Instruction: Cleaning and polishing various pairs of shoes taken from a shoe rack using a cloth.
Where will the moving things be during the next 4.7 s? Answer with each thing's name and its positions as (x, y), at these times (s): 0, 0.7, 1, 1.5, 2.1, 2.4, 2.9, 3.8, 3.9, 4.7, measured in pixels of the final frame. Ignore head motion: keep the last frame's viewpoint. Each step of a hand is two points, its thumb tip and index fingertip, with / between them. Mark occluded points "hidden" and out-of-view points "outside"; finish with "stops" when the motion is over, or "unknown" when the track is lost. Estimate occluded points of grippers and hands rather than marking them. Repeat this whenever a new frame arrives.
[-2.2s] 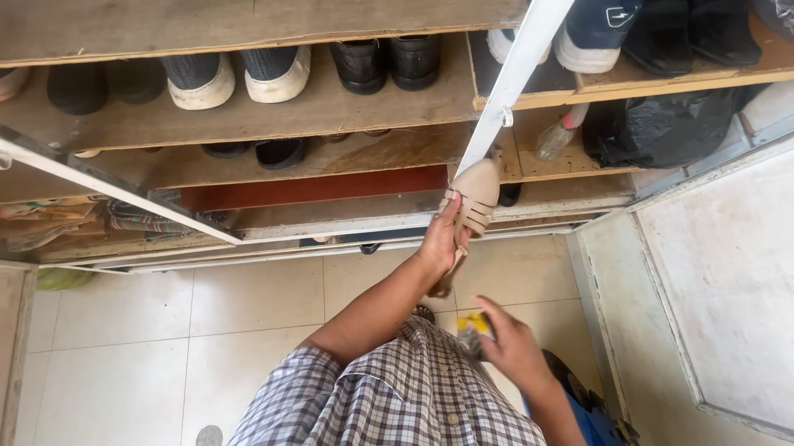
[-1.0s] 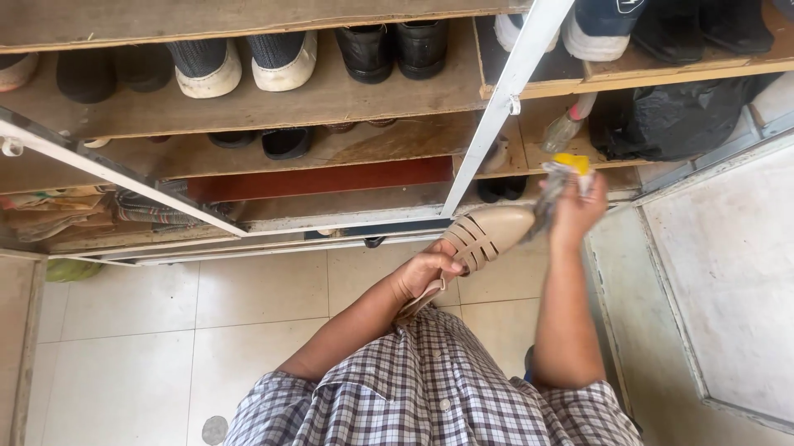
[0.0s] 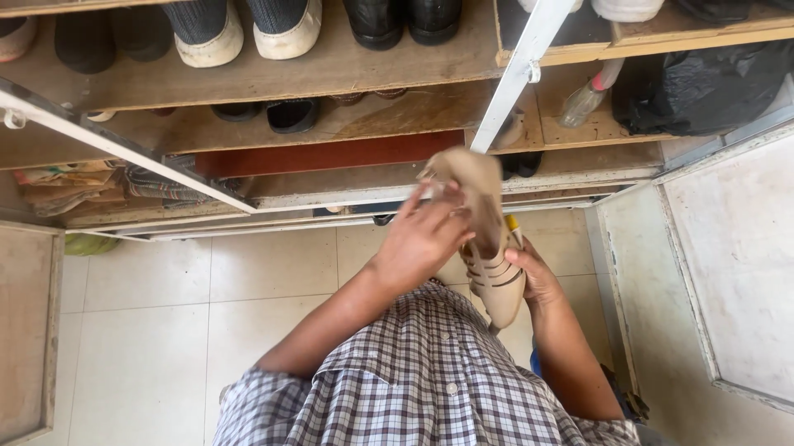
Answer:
beige strappy heeled shoe: (486, 235) (479, 208) (477, 234) (466, 235) (438, 145) (450, 155) (433, 180) (446, 197) stops
grey and yellow cloth: (514, 230) (468, 255) (522, 213) (534, 157) (501, 227) (473, 215) (473, 241) (443, 223) (447, 212) (428, 254)
left hand: (463, 243)/(463, 220) (459, 225)/(460, 198) (462, 240)/(469, 212) (459, 245)/(469, 216) (359, 177)/(426, 150) (430, 189)/(441, 165) (421, 210)/(424, 178) (417, 201)/(439, 191) (419, 200)/(434, 187) (417, 197)/(439, 196)
right hand: (512, 252)/(489, 226) (468, 257)/(476, 220) (529, 214)/(549, 187) (520, 153)/(539, 108) (522, 188)/(518, 160) (484, 249)/(479, 185) (507, 195)/(476, 198) (452, 235)/(433, 191) (457, 227)/(448, 184) (446, 291)/(411, 249)

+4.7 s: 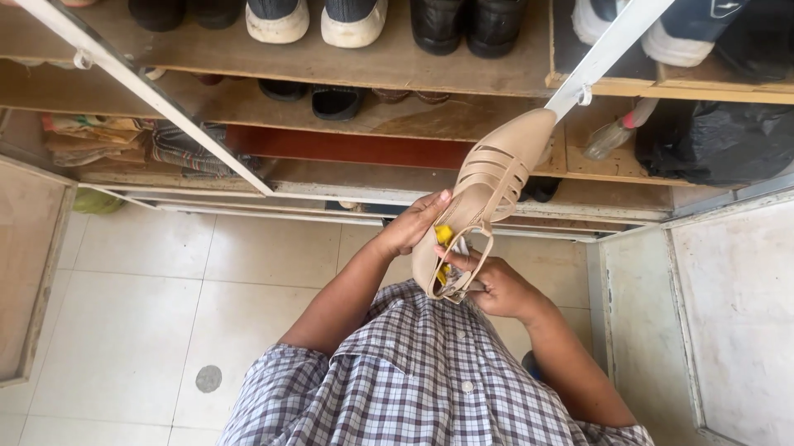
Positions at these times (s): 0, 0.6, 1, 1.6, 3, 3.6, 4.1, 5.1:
beige strappy heeled shoe: (478, 202) (472, 224) (441, 217) (438, 213) (456, 278) (506, 299) (548, 302) (539, 102)
beige strappy heeled shoe: (541, 142) (541, 142) (541, 142) (541, 142) (541, 142) (541, 142) (535, 130) (432, 233)
grey and yellow cloth: (452, 251) (452, 267) (508, 201) (478, 211) (543, 322) (551, 370) (554, 378) (521, 156)
left hand: (448, 194)/(467, 197) (449, 204)/(462, 210) (424, 203)/(439, 215) (415, 202)/(435, 217) (475, 228)/(456, 259) (535, 274)/(501, 284) (543, 160)/(512, 131) (406, 287)/(397, 268)
right hand: (463, 290)/(439, 244) (467, 286)/(442, 231) (500, 226)/(501, 197) (477, 236)/(467, 210) (566, 307)/(534, 280) (549, 343)/(527, 338) (562, 355)/(545, 352) (544, 116)/(536, 126)

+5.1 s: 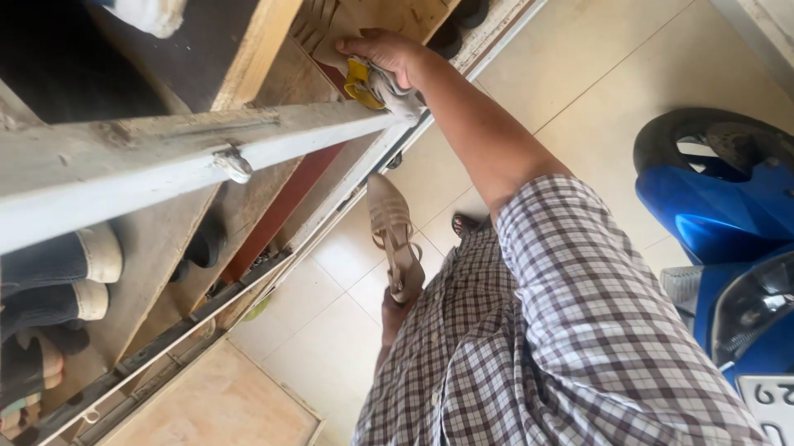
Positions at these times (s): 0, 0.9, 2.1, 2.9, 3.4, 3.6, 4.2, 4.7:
beige strappy heeled shoe: (393, 235) (402, 248) (412, 252) (358, 316) (361, 320) (344, 316) (334, 349) (321, 342)
grey and yellow cloth: (378, 89) (363, 91) (459, 162) (404, 259) (376, 276) (397, 209) (340, 280) (417, 183)
left hand: (420, 292)/(403, 279) (422, 299)/(409, 288) (429, 308)/(415, 280) (294, 299)/(354, 265) (298, 306)/(348, 276) (301, 332)/(351, 255) (336, 359)/(367, 260) (310, 368)/(338, 266)
right hand: (339, 46)/(361, 32) (332, 47)/(346, 52) (425, 145)/(432, 129) (394, 244)/(399, 228) (353, 265)/(341, 254) (390, 200)/(388, 185) (338, 306)/(329, 286) (492, 174)/(432, 144)

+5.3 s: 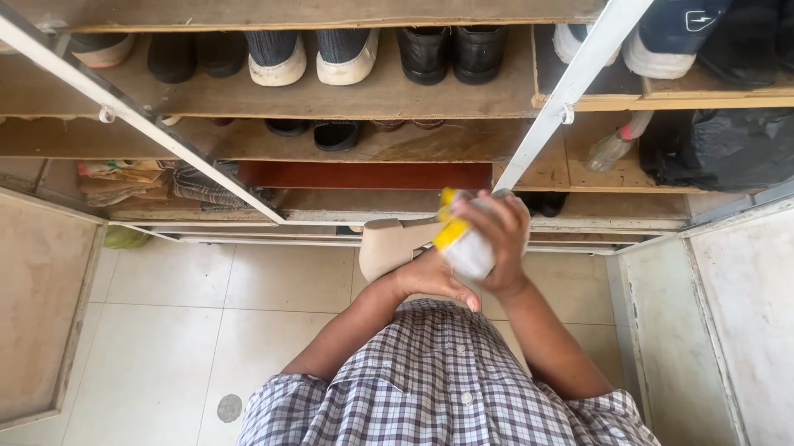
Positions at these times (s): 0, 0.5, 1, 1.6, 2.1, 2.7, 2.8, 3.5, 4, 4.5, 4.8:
beige strappy heeled shoe: (409, 242) (438, 212) (450, 225) (442, 201) (442, 221) (428, 230) (431, 232) (480, 269) (458, 236) (467, 233) (473, 253)
grey and yellow cloth: (469, 235) (558, 215) (505, 196) (468, 241) (522, 190) (453, 260) (475, 242) (552, 195) (576, 190) (491, 218) (516, 219)
left hand: (471, 311)/(486, 247) (371, 211)/(441, 205) (409, 214)/(475, 211) (416, 188)/(453, 183) (453, 215)/(466, 220) (387, 190)/(446, 196) (396, 196)/(446, 199) (466, 317)/(446, 235) (456, 291)/(453, 244) (469, 299)/(475, 265) (451, 321)/(470, 287)
right hand: (459, 253)/(465, 209) (543, 219)/(548, 188) (503, 175)/(516, 152) (459, 239)/(472, 197) (558, 161)/(524, 128) (488, 228)/(458, 226) (507, 225)/(466, 219) (522, 194)/(520, 190) (629, 195)/(601, 173) (486, 221)/(498, 185) (508, 197)/(498, 183)

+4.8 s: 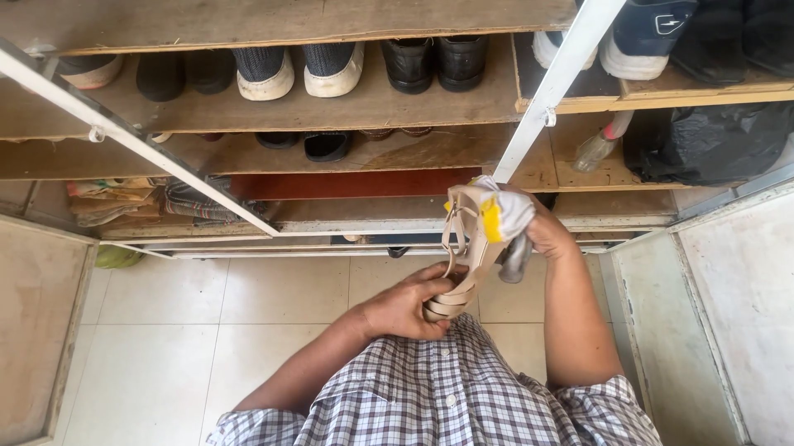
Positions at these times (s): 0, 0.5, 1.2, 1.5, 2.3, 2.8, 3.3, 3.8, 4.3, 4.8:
beige strappy heeled shoe: (464, 258) (418, 239) (386, 209) (394, 209) (411, 226) (436, 221) (423, 222) (432, 208) (422, 205) (419, 201)
grey and yellow cloth: (506, 223) (496, 245) (471, 248) (483, 241) (467, 283) (437, 290) (433, 287) (426, 297) (414, 292) (406, 279)
left hand: (444, 326)/(462, 292) (367, 287)/(395, 225) (372, 214)/(388, 188) (372, 215)/(407, 197) (358, 211)/(404, 197) (398, 203)/(431, 203) (385, 202)/(421, 203) (392, 200)/(428, 202) (382, 205)/(418, 208) (379, 205)/(414, 205)
right hand: (498, 201)/(487, 188) (485, 232)/(496, 166) (458, 242)/(495, 202) (477, 231)/(489, 212) (468, 272)/(465, 225) (418, 273)/(442, 224) (421, 283)/(449, 212) (412, 310)/(424, 231) (404, 299)/(403, 224) (391, 283)/(407, 210)

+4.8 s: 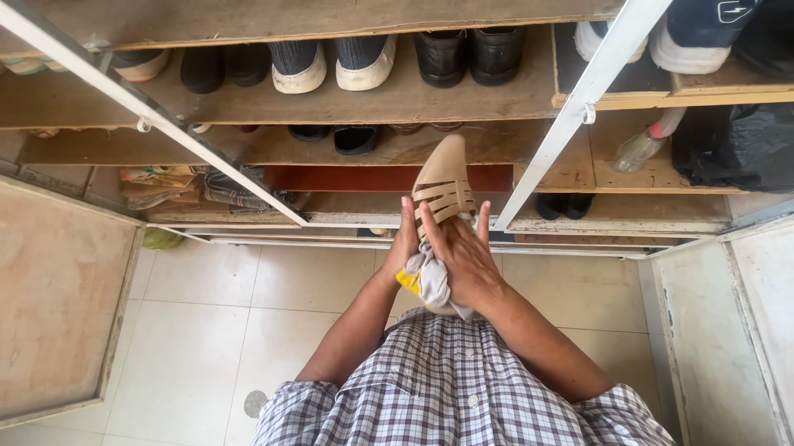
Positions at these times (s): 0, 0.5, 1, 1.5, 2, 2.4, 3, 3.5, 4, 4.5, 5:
beige strappy heeled shoe: (443, 196) (443, 191) (453, 197) (451, 181) (442, 185) (438, 184) (398, 179) (409, 177) (406, 166) (443, 175) (441, 169)
grey and yellow cloth: (428, 275) (424, 272) (423, 270) (416, 248) (418, 255) (423, 261) (578, 250) (532, 242) (520, 252) (462, 240) (461, 227)
left hand: (403, 200)/(438, 200) (399, 197)/(443, 197) (412, 199)/(441, 192) (417, 205)/(440, 195) (405, 198)/(445, 192) (400, 193)/(441, 190) (362, 174)/(410, 165) (361, 170)/(412, 155) (359, 178)/(407, 161) (409, 207)/(454, 191) (416, 197)/(452, 193)
right hand: (413, 278)/(431, 205) (417, 268)/(433, 198) (408, 277)/(418, 195) (407, 249)/(427, 177) (408, 249)/(421, 183) (411, 261)/(416, 190) (653, 231)/(610, 220) (584, 220)/(562, 213) (498, 271)/(491, 250) (423, 236)/(417, 205) (426, 198)/(421, 182)

